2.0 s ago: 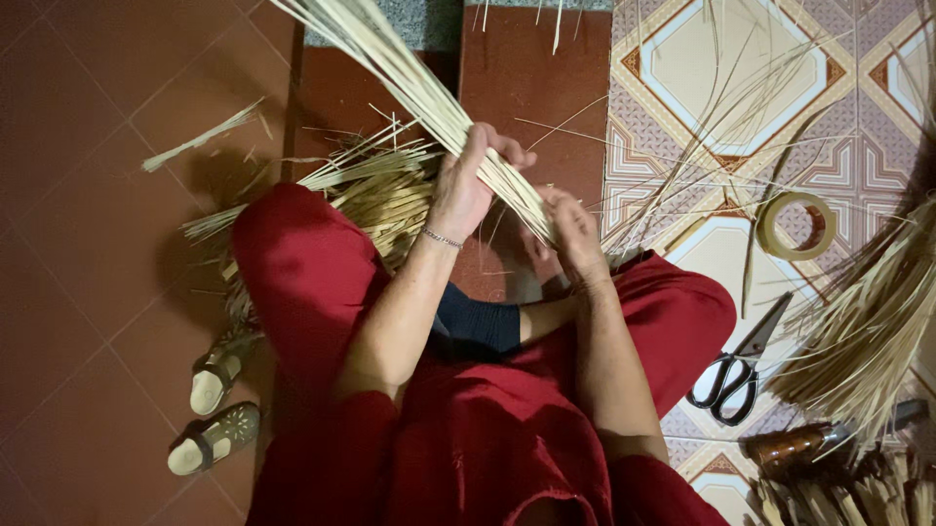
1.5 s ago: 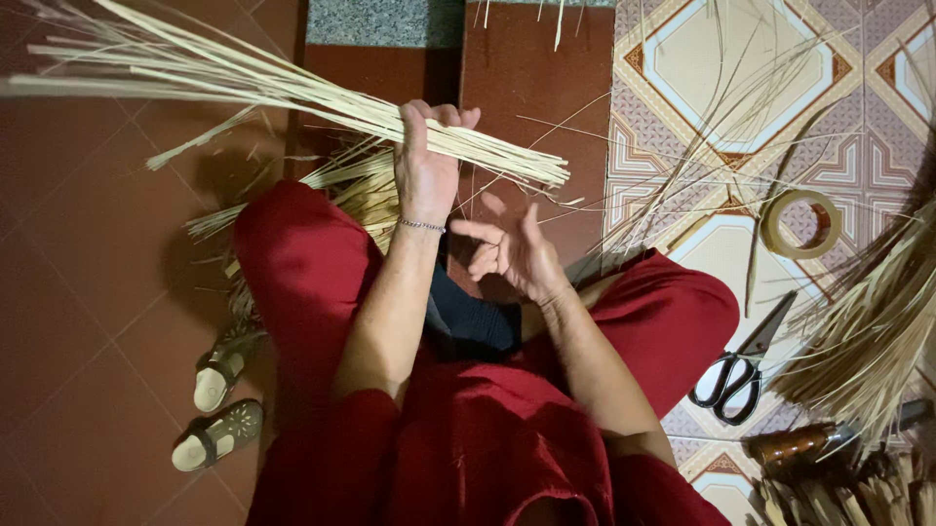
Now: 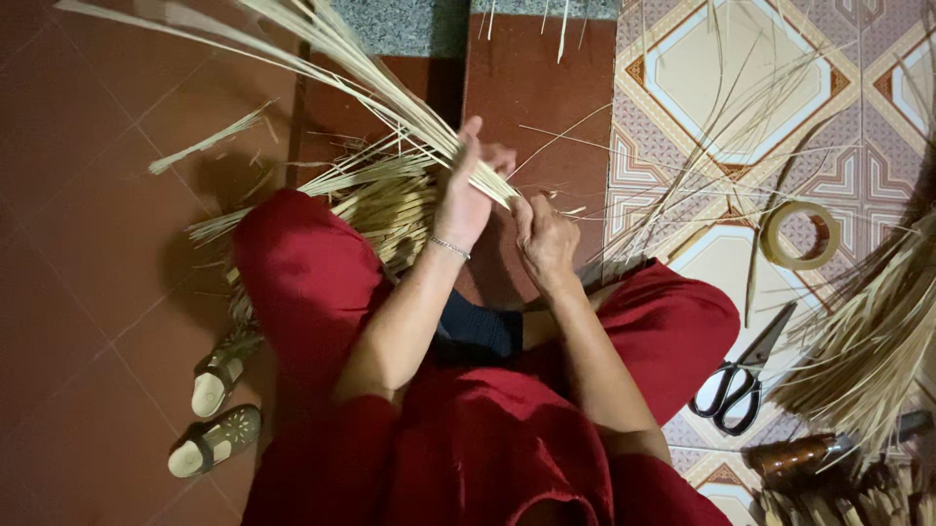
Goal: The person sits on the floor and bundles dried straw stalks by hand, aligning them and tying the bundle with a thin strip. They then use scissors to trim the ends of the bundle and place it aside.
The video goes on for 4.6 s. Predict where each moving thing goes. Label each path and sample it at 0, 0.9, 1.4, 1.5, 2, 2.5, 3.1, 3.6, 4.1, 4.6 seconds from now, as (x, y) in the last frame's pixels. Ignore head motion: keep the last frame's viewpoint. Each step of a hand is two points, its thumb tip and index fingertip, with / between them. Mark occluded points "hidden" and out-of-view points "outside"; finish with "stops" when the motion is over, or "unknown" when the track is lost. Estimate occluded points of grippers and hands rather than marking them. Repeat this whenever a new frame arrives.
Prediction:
bundle of pale straw stalks: (402, 110) (369, 135) (370, 127) (373, 146) (385, 155) (403, 140) (444, 131) (439, 126) (430, 121) (460, 103)
left hand: (476, 147)/(487, 127) (462, 180)/(508, 170) (439, 187)/(481, 181) (432, 184)/(482, 177) (446, 181)/(488, 170) (452, 179)/(496, 173) (481, 169)/(480, 167) (475, 153)/(480, 132) (459, 131)/(459, 110) (519, 135)/(518, 109)
right hand: (516, 195)/(527, 209) (480, 186)/(500, 160) (461, 186)/(485, 167) (444, 203)/(471, 171) (452, 206)/(476, 176) (471, 190)/(476, 180) (488, 205)/(487, 197) (497, 224)/(492, 218) (500, 224)/(487, 218) (497, 220)/(490, 200)

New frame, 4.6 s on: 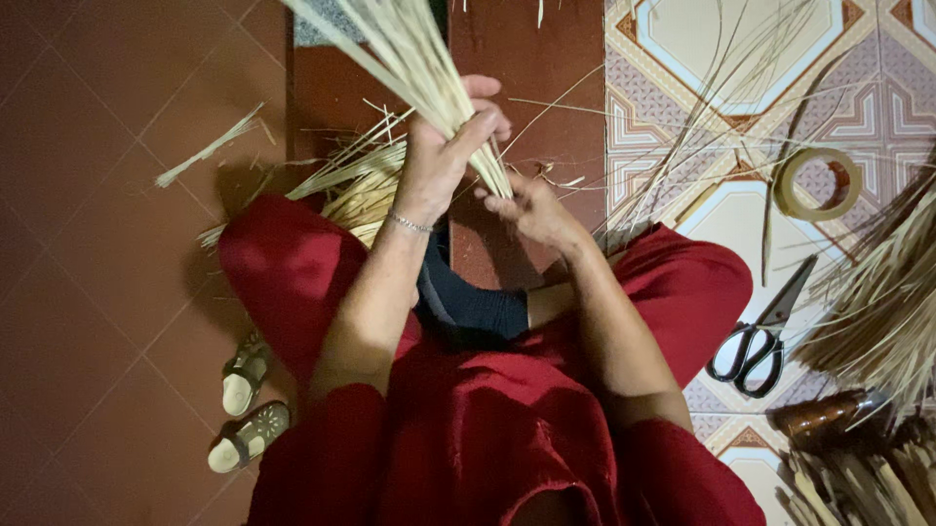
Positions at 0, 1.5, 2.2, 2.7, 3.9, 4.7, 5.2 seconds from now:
bundle of pale straw stalks: (431, 85) (780, 167) (785, 166) (785, 162) (803, 183) (811, 188) (814, 171)
thin straw strip: (553, 104) (521, 132) (510, 117) (457, 94) (434, 78) hidden hidden
left hand: (493, 113)/(491, 85) (447, 202)/(441, 182) (386, 178)/(395, 185) (298, 157)/(306, 171) (341, 161)/(347, 160) (492, 171)/(496, 171) (525, 160)/(528, 157)
right hand: (490, 203)/(481, 183) (746, 156)/(714, 158) (737, 161)/(716, 159) (728, 155)/(711, 157) (761, 171)/(746, 177) (780, 170)/(765, 173) (761, 167)/(742, 167)

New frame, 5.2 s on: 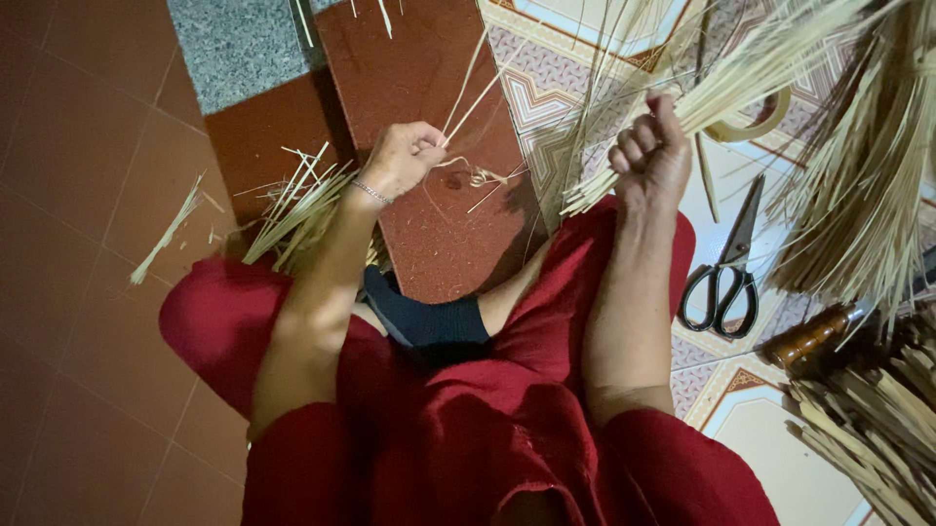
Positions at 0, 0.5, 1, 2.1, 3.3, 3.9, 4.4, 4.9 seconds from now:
bundle of pale straw stalks: (724, 85) (597, 84) (755, 104) (837, 143) (839, 101) (667, 73) (662, 67) (611, 54)
small bunch of loose straw strands: (600, 73) (600, 73) (600, 73) (600, 73) (552, 83) (585, 84) (575, 111) (573, 70)
left hand: (440, 154)/(443, 149) (481, 170)/(483, 166) (458, 196)/(453, 169) (451, 125)/(443, 128) (527, 124)/(524, 125) (557, 119)/(558, 118) (552, 136)/(540, 156) (543, 139)/(552, 128)
right hand: (669, 96)/(651, 101) (549, 108)/(538, 116) (698, 85)/(690, 93) (790, 119)/(778, 118) (749, 110)/(728, 119) (598, 96)/(601, 103) (605, 85)/(594, 92) (553, 103)/(554, 91)

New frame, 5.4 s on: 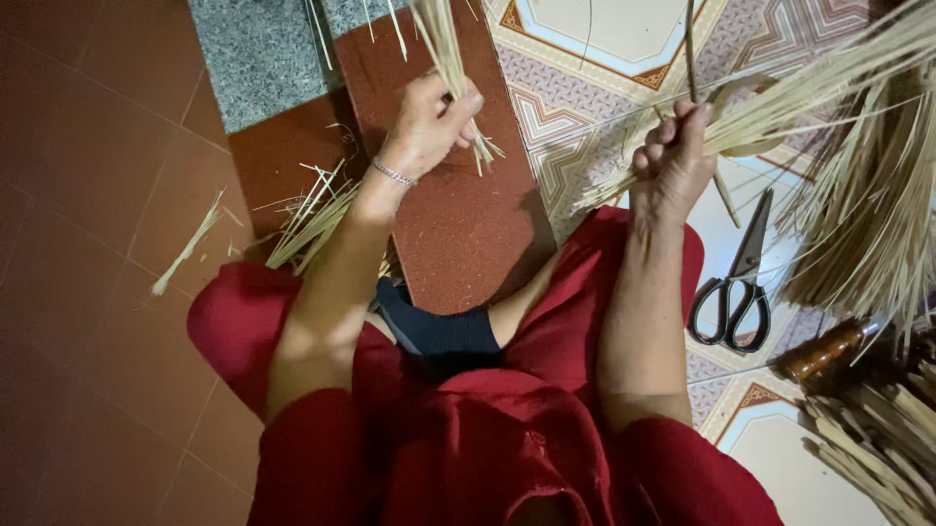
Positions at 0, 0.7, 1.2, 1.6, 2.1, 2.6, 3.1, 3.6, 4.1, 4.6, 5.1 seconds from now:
bundle of pale straw stalks: (760, 111) (708, 97) (686, 85) (694, 67) (689, 79) (672, 69) (703, 97) (624, 88) (638, 75) (626, 85) (609, 99)
small bunch of loose straw strands: (446, 66) (440, 95) (455, 95) (501, 75) (498, 95) (522, 108) (517, 110) (548, 102) (561, 93) (577, 98) (553, 157)
left hand: (475, 100)/(472, 106) (469, 145)/(463, 141) (467, 148)/(470, 156) (499, 165)/(498, 161) (497, 192)/(496, 189) (504, 212)/(506, 207) (502, 193)/(512, 179) (530, 160)/(536, 141) (539, 154)/(539, 152) (552, 164)/(544, 157) (548, 165)/(527, 160)
right hand: (713, 107)/(682, 112) (658, 100)/(636, 110) (630, 104)/(608, 113) (609, 112)/(585, 112) (607, 108)/(587, 108) (564, 118)/(568, 105) (610, 115)/(622, 117) (550, 132)/(558, 120) (604, 99)/(569, 102) (576, 107)/(572, 118) (569, 112)/(557, 117)

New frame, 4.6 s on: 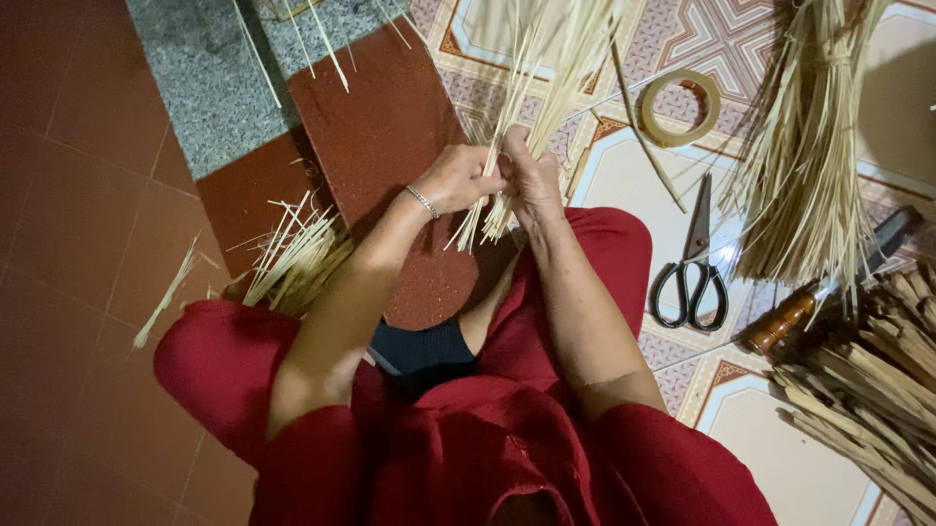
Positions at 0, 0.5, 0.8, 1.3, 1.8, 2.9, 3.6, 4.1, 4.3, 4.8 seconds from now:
bundle of pale straw stalks: (556, 105) (545, 119) (521, 93) (472, 63) (408, 109) (433, 48) (482, 93) (481, 122) (479, 141) (451, 157)
black scissors: (693, 262) (693, 262) (693, 262) (693, 262) (693, 262) (693, 262) (693, 262) (693, 262) (701, 284) (712, 278)
small bunch of loose straw strands: (505, 124) (493, 181) hidden hidden hidden hidden hidden hidden hidden hidden
left hand: (501, 184)/(494, 179) (500, 185)/(481, 183) (522, 158)/(485, 89) (492, 113)/(509, 119) (433, 136)/(435, 111) (444, 89)/(441, 90) (500, 88)/(503, 117) (503, 126)/(492, 133) (521, 138)/(510, 136) (542, 145)/(523, 146)
right hand: (513, 130)/(512, 140) (509, 135)/(500, 141) (487, 159)/(482, 157) (457, 186)/(466, 154) (405, 199)/(405, 184) (416, 229)/(417, 217) (366, 288)/(387, 221) (693, 260)/(706, 259) (696, 301)/(714, 296) (703, 307)/(739, 291)

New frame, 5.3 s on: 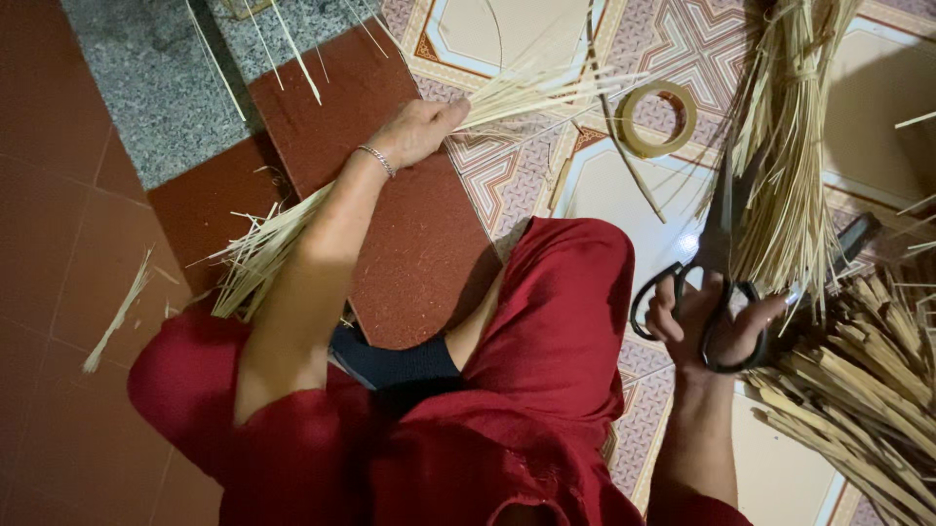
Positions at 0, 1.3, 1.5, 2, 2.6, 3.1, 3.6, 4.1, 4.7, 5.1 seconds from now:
bundle of pale straw stalks: (424, 129) (317, 150) (324, 149) (339, 147) (317, 169) (314, 172) (302, 175) (296, 181) stops
black scissors: (714, 263) (492, 165) (504, 172) (505, 173) (493, 178) (487, 183) (488, 189) stops
left hand: (468, 105)/(445, 144) (390, 117)/(373, 159) (402, 120)/(377, 153) (414, 124)/(387, 154) (387, 138)/(364, 166) (390, 149)/(365, 173) (390, 154)/(367, 177) (390, 161)/(365, 183) (390, 163)/(370, 180) (387, 163)/(362, 183)
right hand: (779, 303)/(702, 271) (503, 160)/(478, 160) (517, 168)/(489, 167) (523, 173)/(493, 175) (502, 171)/(482, 172) (487, 177)/(477, 194) (486, 187)/(484, 198) (490, 181)/(481, 202) (484, 183)/(479, 207) (494, 174)/(478, 202)

